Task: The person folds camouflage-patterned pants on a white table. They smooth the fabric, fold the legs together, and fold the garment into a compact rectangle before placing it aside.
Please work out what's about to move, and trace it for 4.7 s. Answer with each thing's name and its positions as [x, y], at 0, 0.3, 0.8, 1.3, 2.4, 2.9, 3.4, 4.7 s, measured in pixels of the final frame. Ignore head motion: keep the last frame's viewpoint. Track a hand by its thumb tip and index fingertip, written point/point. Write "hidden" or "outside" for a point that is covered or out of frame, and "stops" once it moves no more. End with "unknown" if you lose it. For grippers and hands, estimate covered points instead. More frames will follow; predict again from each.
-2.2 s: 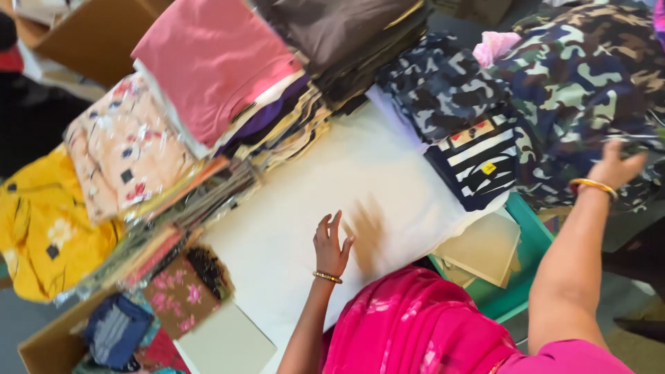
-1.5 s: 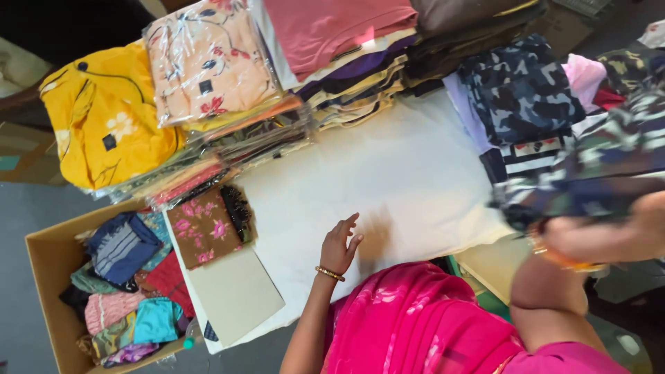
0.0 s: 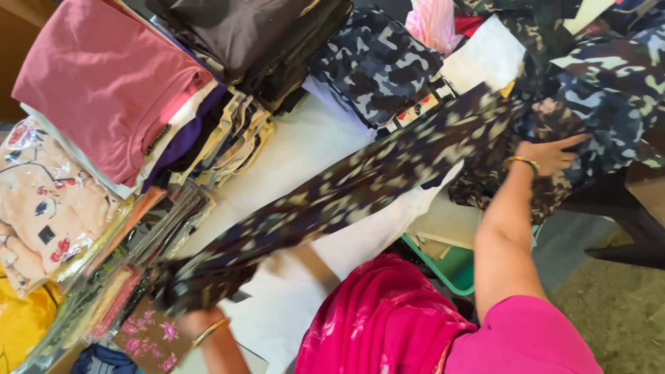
green and navy camouflage pants: [338, 192] [261, 226] [284, 223] [267, 223] [288, 216] [286, 213] [291, 209] [290, 260]
bunch of brown and blue camouflage garments: [577, 125] [565, 123] [541, 115] [511, 104] [535, 97] [537, 31] [491, 43] [491, 43]
left hand: [187, 291]/[174, 276] [166, 323]/[171, 314] [199, 308]/[202, 308] [207, 284]/[205, 283] [226, 272]/[222, 265] [236, 278]/[232, 270] [209, 300]/[202, 296] [221, 350]/[193, 352]
right hand: [532, 144]/[597, 137] [534, 141]/[582, 134] unknown

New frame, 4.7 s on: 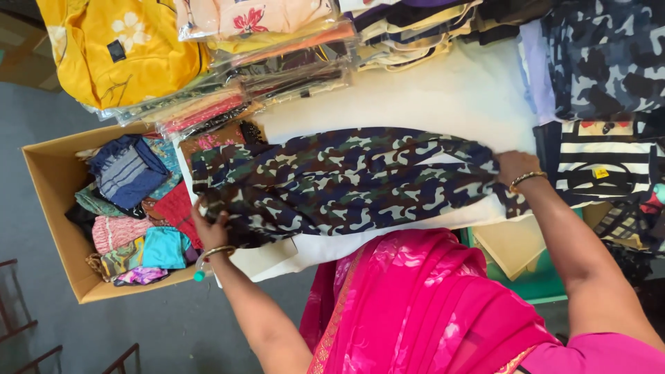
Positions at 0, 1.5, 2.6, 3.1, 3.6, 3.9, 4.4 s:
green and navy camouflage pants: [343, 182] [341, 165] [342, 179] [335, 180] [331, 171] [342, 175] [346, 177]
left hand: [225, 214]/[200, 197] [246, 234]/[215, 237] [194, 249]/[183, 248] [234, 206]/[219, 198] [229, 157]/[209, 132] [228, 161]/[212, 136] [196, 184]/[191, 183]
right hand: [496, 175]/[496, 158] [547, 124]/[561, 123] [556, 154]/[557, 144] [485, 132]/[484, 121] [470, 131]/[479, 118] [469, 124]/[477, 109] [507, 135]/[504, 130]

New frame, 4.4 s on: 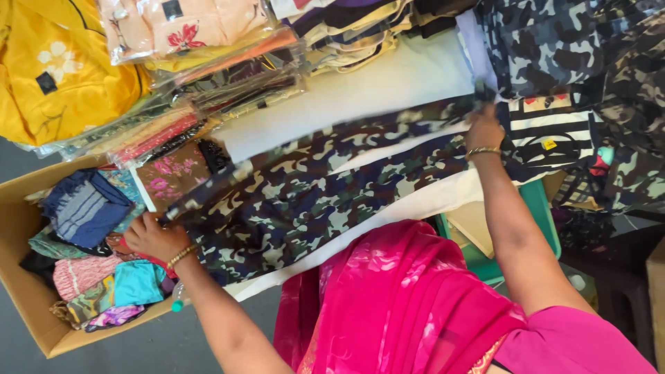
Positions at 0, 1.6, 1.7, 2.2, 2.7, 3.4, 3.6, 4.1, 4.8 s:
green and navy camouflage pants: [327, 189] [322, 157] [326, 152] [339, 161] [325, 172] [325, 173] [323, 173] [334, 169] [335, 159]
left hand: [169, 218]/[164, 218] [190, 250]/[163, 253] [197, 249]/[175, 256] [217, 235]/[212, 246] [180, 250]/[191, 251] [176, 250]/[178, 258] [181, 256]/[182, 266] [127, 250]/[136, 256] [191, 268]/[166, 281]
right hand: [474, 128]/[472, 123] [455, 110]/[448, 98] [448, 119]/[442, 106] [444, 114]/[458, 92] [477, 110]/[486, 108] [472, 150]/[490, 153] [472, 143]/[495, 147] [495, 94]/[520, 82] [487, 100]/[507, 91]

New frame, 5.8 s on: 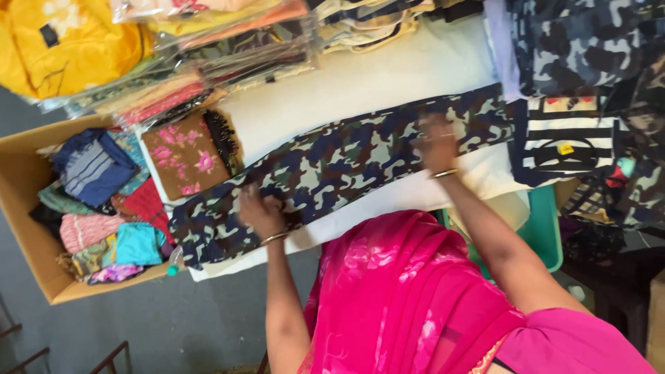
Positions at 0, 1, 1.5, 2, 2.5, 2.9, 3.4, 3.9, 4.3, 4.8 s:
green and navy camouflage pants: [338, 166] [340, 164] [334, 165] [295, 183] [304, 178] [320, 170] [381, 148] [375, 132] [368, 131] [368, 131]
folded brown cloth with pink flowers: [189, 155] [189, 155] [189, 155] [189, 155] [189, 155] [189, 155] [189, 155] [195, 153] [197, 155] [194, 169]
left hand: [269, 199]/[255, 189] [353, 200]/[348, 175] [329, 164]/[326, 153] [319, 162]/[325, 158] [271, 181]/[261, 171] [262, 185]/[251, 169] [270, 177]/[261, 168] [196, 183]/[178, 191] [183, 178]/[191, 174] [195, 190]/[177, 196]
right hand: [417, 143]/[430, 117] [479, 131]/[505, 119] [483, 128]/[508, 132] [365, 191]/[361, 177] [394, 140]/[408, 118] [411, 128]/[421, 114] [492, 109]/[505, 101] [482, 122]/[493, 101] [445, 128]/[447, 107] [418, 125]/[414, 108]

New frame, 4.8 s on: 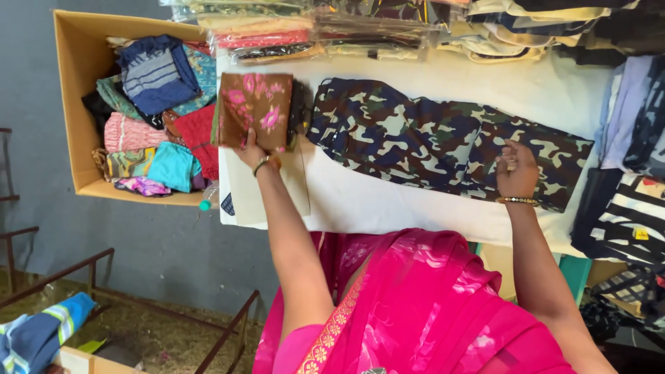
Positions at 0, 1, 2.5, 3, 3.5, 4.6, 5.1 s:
green and navy camouflage pants: [442, 140] [436, 145] [443, 109] [432, 130] [431, 126] [438, 128] [438, 132]
folded brown cloth with pink flowers: [258, 110] [238, 199] stops
left hand: [253, 131]/[232, 130] [296, 139]/[287, 128] [304, 97]/[299, 89] [316, 152]/[295, 138] [311, 151]/[294, 145] [315, 163]/[289, 154] [346, 139]/[342, 130]
right hand: [502, 157]/[508, 140] [562, 185]/[585, 173] [604, 125]/[627, 121] [488, 163]/[496, 143] [536, 170]/[547, 155] [544, 167]/[557, 150] [364, 186]/[354, 163]

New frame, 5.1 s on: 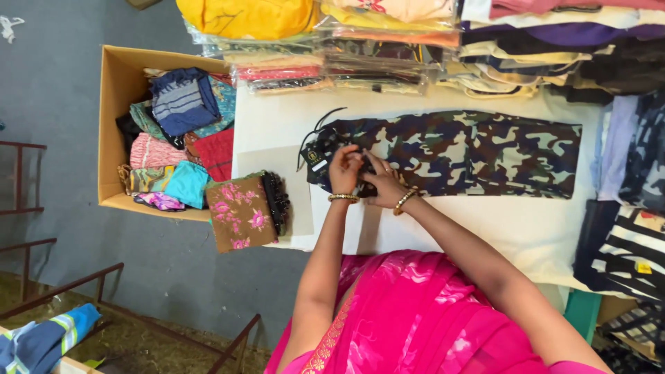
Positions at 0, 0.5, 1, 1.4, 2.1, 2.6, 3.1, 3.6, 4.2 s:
left hand: [353, 156]/[350, 148] [311, 142]/[325, 126] [312, 154]/[311, 138] [312, 154]/[314, 156] [318, 154]/[325, 145] [338, 155]/[319, 151] [336, 156]/[320, 148] [342, 155]/[325, 145] [353, 157]/[344, 143]
right hand: [369, 202]/[360, 180] [370, 186]/[363, 153] [367, 180]/[362, 150] [365, 174]/[363, 144] [355, 213]/[333, 187] [424, 195]/[418, 183] [553, 193]/[581, 188] [542, 186]/[562, 173] [490, 179]/[495, 159]

